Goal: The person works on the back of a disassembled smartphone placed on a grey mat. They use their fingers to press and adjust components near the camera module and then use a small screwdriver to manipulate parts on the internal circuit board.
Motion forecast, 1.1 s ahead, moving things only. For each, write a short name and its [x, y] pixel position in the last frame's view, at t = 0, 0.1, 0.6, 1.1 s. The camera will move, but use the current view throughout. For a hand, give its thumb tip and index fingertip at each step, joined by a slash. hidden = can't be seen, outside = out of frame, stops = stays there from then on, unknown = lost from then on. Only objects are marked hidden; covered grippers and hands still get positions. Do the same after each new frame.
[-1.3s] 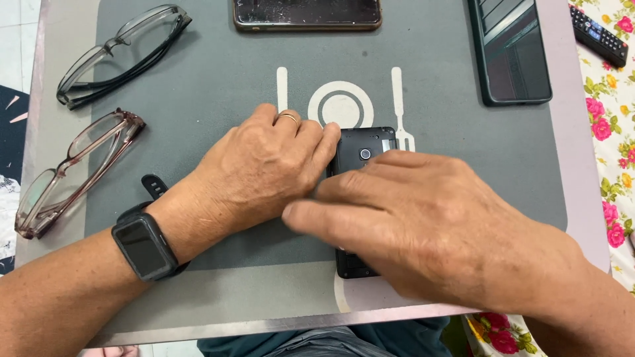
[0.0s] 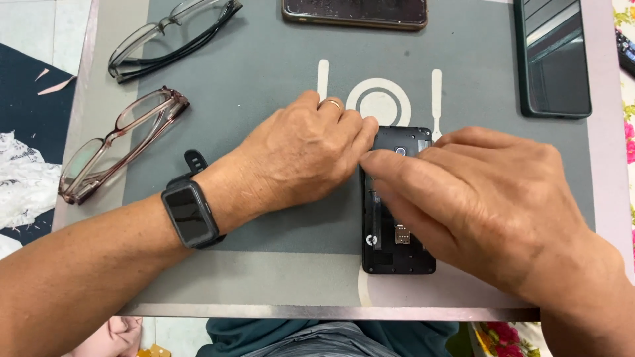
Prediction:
right hand: [392, 165]/[378, 167] [410, 178]/[367, 172] [394, 202]/[349, 196] [382, 165]/[382, 174]

